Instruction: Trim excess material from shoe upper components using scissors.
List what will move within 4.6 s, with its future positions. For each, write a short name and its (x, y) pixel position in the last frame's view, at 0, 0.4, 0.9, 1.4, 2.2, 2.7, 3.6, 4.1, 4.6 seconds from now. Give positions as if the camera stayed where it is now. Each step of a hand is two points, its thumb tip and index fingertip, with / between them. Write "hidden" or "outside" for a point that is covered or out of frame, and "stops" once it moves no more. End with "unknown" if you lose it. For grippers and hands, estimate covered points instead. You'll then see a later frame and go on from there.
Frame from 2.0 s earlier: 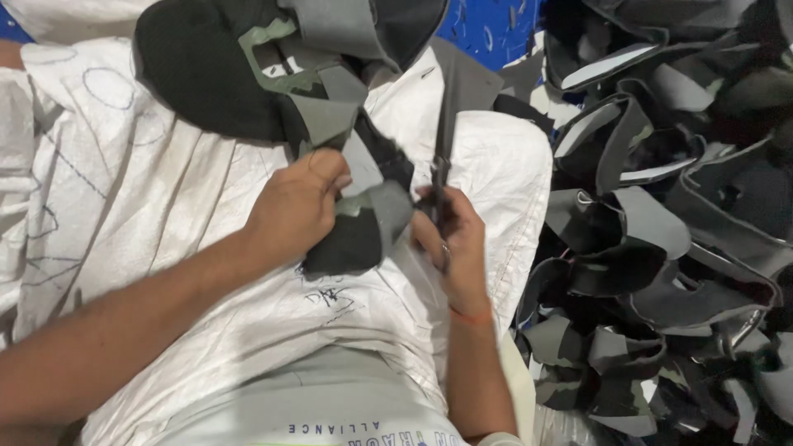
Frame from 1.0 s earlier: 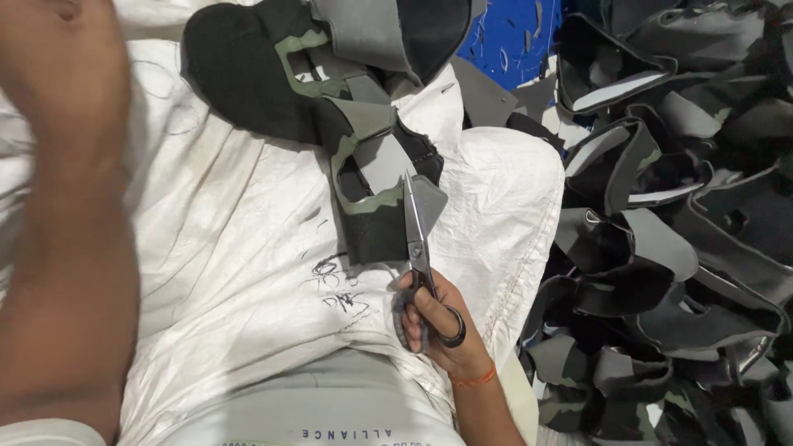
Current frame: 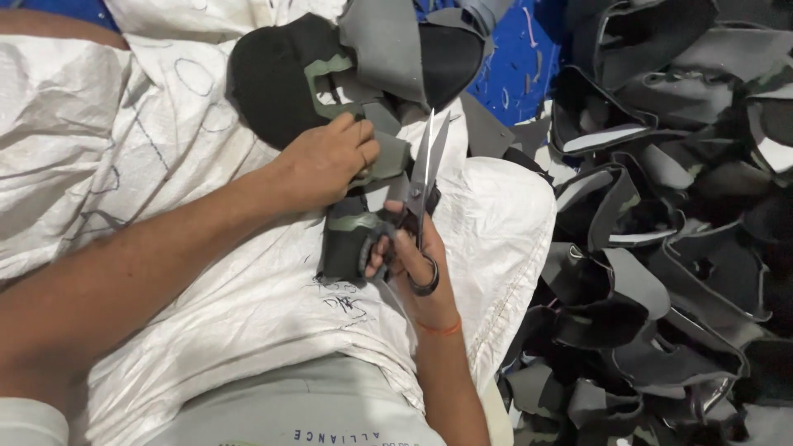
large metal scissors: (415, 208) (394, 248) (396, 239) (419, 245) (622, 264) (415, 175) (445, 172) (538, 173) (671, 228)
black and grey shoe upper with green trim: (372, 198) (366, 202) (369, 196) (374, 185) (483, 38) (445, 86) (436, 73) (490, 79) (552, 136)
left hand: (354, 169)/(368, 158) (345, 153)/(343, 152) (344, 153)/(341, 157) (318, 71)/(313, 59) (493, 11)/outside outside (360, 5)/outside (391, 128)/(432, 65) (391, 187)/(413, 201)
right hand: (401, 234)/(389, 206) (448, 286)/(377, 268) (435, 271)/(387, 259) (398, 288)/(398, 251) (534, 278)/(590, 233) (479, 252)/(369, 168) (470, 245)/(403, 207) (517, 211)/(505, 166) (615, 285)/(605, 210)

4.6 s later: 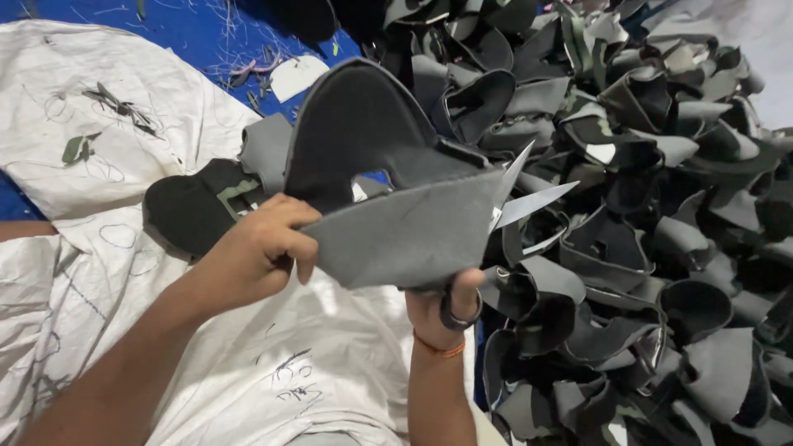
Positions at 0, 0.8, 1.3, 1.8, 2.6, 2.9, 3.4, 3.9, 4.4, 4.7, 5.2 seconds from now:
large metal scissors: (496, 221) (354, 216) (396, 208) (438, 235) (329, 278) (331, 284) (346, 266) (454, 242) (478, 200) (419, 199) (396, 218)
black and grey shoe upper with green trim: (390, 186) (250, 224) (310, 199) (304, 213) (271, 170) (264, 168) (256, 171) (320, 229) (307, 189) (294, 209) hidden
left hand: (281, 273)/(300, 278) (225, 190)/(236, 199) (283, 286)/(270, 270) (308, 267)/(327, 226) (265, 248)/(260, 196) (258, 247)/(250, 199) (252, 250)/(249, 206) (213, 351)/(284, 306) (239, 222)/(236, 164) (186, 202)/(206, 162) unknown
right hand: (477, 279)/(452, 225) (318, 275)/(328, 231) (352, 260)/(367, 212) (371, 249)/(406, 224) (344, 342)/(304, 280) (346, 346)/(305, 282) (307, 313)/(316, 273) (396, 258)/(415, 227) (416, 235)/(446, 206) (395, 263)/(409, 239) (364, 245)/(374, 221)

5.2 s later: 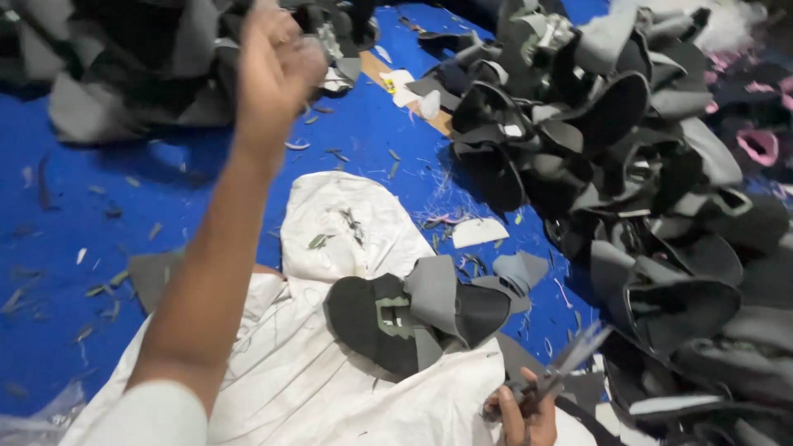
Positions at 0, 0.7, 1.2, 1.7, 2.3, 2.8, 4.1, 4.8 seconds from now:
large metal scissors: (548, 380) (520, 370) (518, 381) (535, 388) (486, 405) (481, 376) outside (441, 423)
black and grey shoe upper with green trim: (384, 320) (405, 318) (410, 383) (388, 308) (418, 387) (401, 370) (406, 372) (399, 370)
black and grey shoe upper with green trim: (458, 304) (466, 301) (442, 302) (430, 256) (400, 271) stops
left hand: (317, 56)/(287, 7) (426, 297)/(418, 287) (442, 363)/(430, 357) (405, 270)/(415, 271) (428, 398)/(431, 391) (395, 295)/(396, 282) (419, 354)/(416, 357) (413, 359)/(424, 309)
right hand: (505, 390)/(523, 372) (491, 379)/(504, 364) (467, 387)/(491, 363) (491, 391)/(509, 368) (462, 414)/(477, 393) (451, 403)/(457, 390) outside outside

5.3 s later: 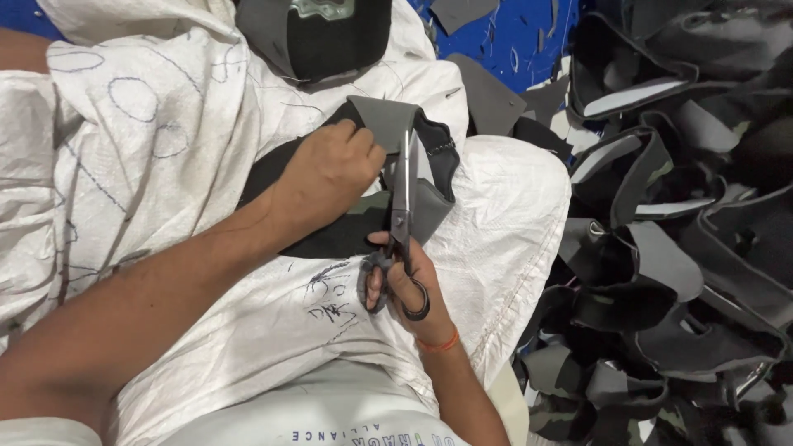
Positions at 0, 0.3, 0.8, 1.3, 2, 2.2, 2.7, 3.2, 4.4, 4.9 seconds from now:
large metal scissors: (399, 225) (391, 231) (379, 235) (401, 228) (468, 222) (557, 185) (478, 51) (443, 145) (338, 193) (348, 181)
black and grey shoe upper with green trim: (353, 183) (355, 183) (349, 186) (341, 179) (355, 192) (321, 145) (311, 142) (331, 211) (234, 98) (245, 103)
left hand: (359, 164)/(360, 162) (370, 162)/(363, 167) (355, 141)/(346, 145) (279, 53)/(280, 36) (379, 133)/(380, 91) (355, 116)/(342, 6) (304, 122)/(316, 78) (340, 170)/(364, 139) (5, 34)/outside (27, 34)/outside
right hand: (395, 265)/(374, 237) (398, 270)/(367, 244) (413, 273)/(363, 257) (394, 272)/(380, 249) (420, 247)/(445, 215) (466, 212)/(518, 159) (406, 78)/(434, 40) (417, 177)/(417, 146) (360, 280)/(308, 249) (364, 267)/(315, 240)

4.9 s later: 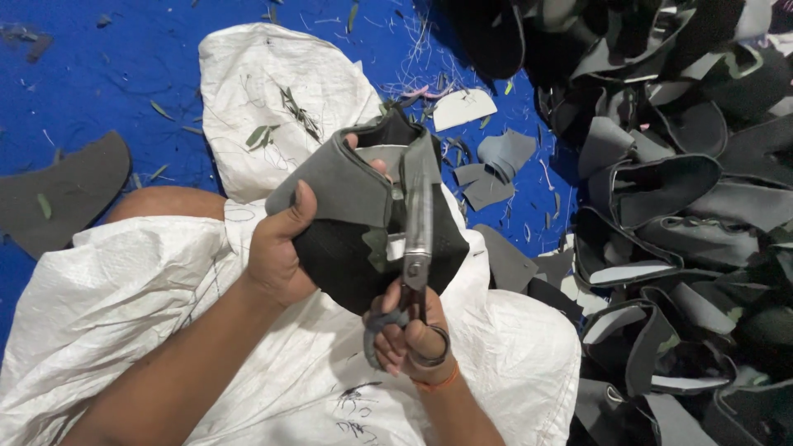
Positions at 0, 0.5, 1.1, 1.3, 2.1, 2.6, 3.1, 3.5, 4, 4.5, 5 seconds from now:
large metal scissors: (415, 266) (493, 236) (479, 273) (403, 298) (399, 315) (502, 236) (451, 254) (402, 284) (420, 292) (471, 233) (504, 228)
black and grey shoe upper with green trim: (372, 213) (434, 221) (408, 242) (368, 244) (364, 270) (354, 156) (322, 135) (330, 124) (333, 105) (331, 115) (391, 227)
left hand: (297, 178)/(350, 144) (386, 312)/(406, 307) (392, 282)/(403, 187) (347, 200)/(348, 199) (375, 214)/(375, 208) (370, 230)/(378, 215) (347, 188)/(372, 158) (325, 196)/(332, 167) (323, 190)/(330, 167) (344, 191)/(349, 163) (321, 212)/(337, 191)
right hand: (421, 326)/(386, 306) (476, 284)/(456, 237) (419, 300)/(451, 260) (372, 325)/(406, 274) (392, 323)/(395, 296) (477, 283)/(467, 227) (411, 285)/(418, 256) (477, 324)/(376, 316) (444, 346)/(394, 310) (427, 260)/(442, 230) (436, 253)/(469, 219)

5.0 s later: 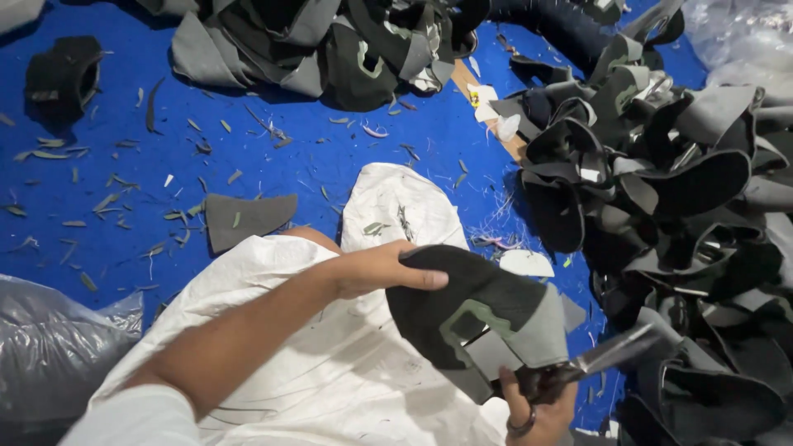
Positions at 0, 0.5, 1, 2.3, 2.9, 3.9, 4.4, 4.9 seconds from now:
large metal scissors: (572, 369) (584, 382) (584, 373) (611, 397) (632, 406) (609, 410) (585, 406) (472, 380)
black and grey shoe upper with green trim: (504, 270) (504, 270) (486, 287) (505, 320) (529, 333) (499, 353) (483, 339) (456, 317)
left hand: (440, 283)/(447, 281) (417, 93)/(414, 90) (451, 289)/(454, 287) (494, 373)/(478, 362) (508, 350)/(526, 327) (494, 299)/(488, 296) (494, 367)/(481, 365) (472, 317)/(465, 317)
right hand: (503, 371)/(540, 352) (553, 382)/(560, 370) (545, 369)/(556, 360) (540, 363)/(574, 368) (560, 366)/(592, 373) (543, 377)/(573, 383) (541, 377)/(565, 383) (468, 385)/(462, 375)

